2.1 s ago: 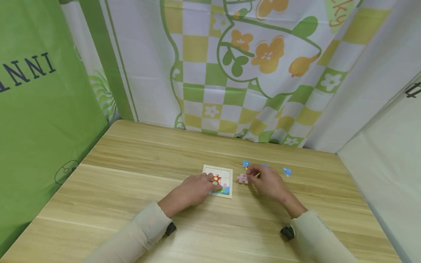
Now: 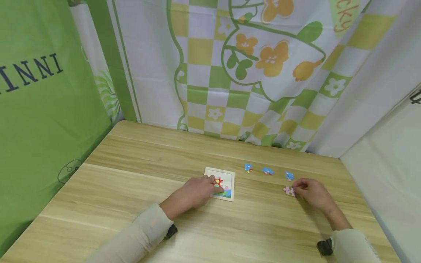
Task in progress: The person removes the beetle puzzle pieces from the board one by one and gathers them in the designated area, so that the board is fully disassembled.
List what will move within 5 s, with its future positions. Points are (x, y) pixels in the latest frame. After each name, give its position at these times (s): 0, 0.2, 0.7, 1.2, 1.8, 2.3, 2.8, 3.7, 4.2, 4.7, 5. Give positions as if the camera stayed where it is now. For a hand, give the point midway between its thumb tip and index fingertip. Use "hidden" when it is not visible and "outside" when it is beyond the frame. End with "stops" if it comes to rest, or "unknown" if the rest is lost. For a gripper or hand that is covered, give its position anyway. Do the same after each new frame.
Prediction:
right hand: (294, 187) (295, 187) (288, 181) (258, 179) (231, 179) (226, 182) (226, 182) (226, 182) (226, 178) stops

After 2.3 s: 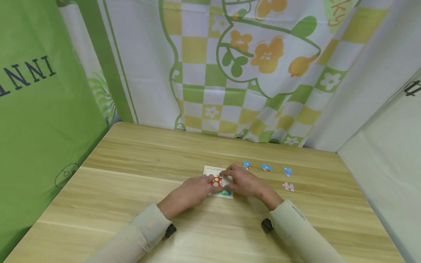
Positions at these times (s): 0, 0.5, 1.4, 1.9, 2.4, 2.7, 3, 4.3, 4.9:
red spotted puzzle piece: (216, 180) (217, 181) (216, 181) (217, 181) (218, 181) (218, 180) (227, 178) (269, 179) (269, 179)
right hand: (225, 180) (225, 180) (225, 180) (224, 176) (225, 175) (227, 174) (234, 172) (273, 173) (272, 173)

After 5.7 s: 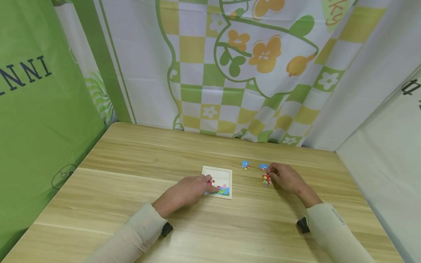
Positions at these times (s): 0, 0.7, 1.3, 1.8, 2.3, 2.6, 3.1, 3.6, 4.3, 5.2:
left hand: (212, 190) (211, 190) (212, 190) (212, 190) (211, 189) (209, 189) (207, 192) (205, 192) stops
right hand: (270, 173) (251, 175) (230, 181) (222, 182) (221, 182) (220, 183) (220, 183) (219, 182) (219, 182) (218, 179)

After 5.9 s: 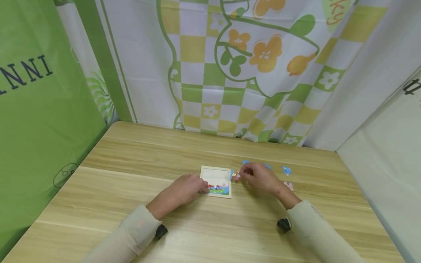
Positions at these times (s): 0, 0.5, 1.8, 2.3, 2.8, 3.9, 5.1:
blue, yellow and red puzzle piece: (236, 176) (247, 175) (247, 175) (247, 176) hidden (247, 176) (247, 176)
right hand: (243, 176) (255, 176) (255, 175) (254, 174) (244, 178) (231, 190) (231, 189)

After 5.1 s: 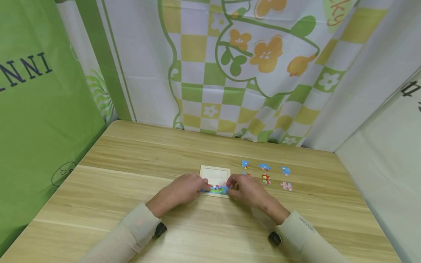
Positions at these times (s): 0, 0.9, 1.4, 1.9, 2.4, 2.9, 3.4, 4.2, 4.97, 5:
blue-green corner puzzle piece with pink tip: (224, 189) (234, 190) (256, 194) (271, 197) (285, 198) (290, 199) (290, 200) (289, 199) hidden hidden
right hand: (230, 189) (241, 187) (262, 191) (277, 193) (290, 194) (295, 195) (294, 197) (293, 197) (273, 187) (271, 187)

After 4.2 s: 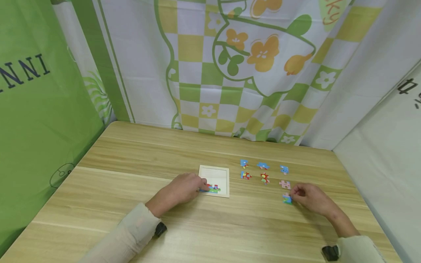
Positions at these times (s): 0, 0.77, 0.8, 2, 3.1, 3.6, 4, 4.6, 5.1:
right hand: (292, 195) (271, 186) (269, 186) (223, 189) (219, 189) stops

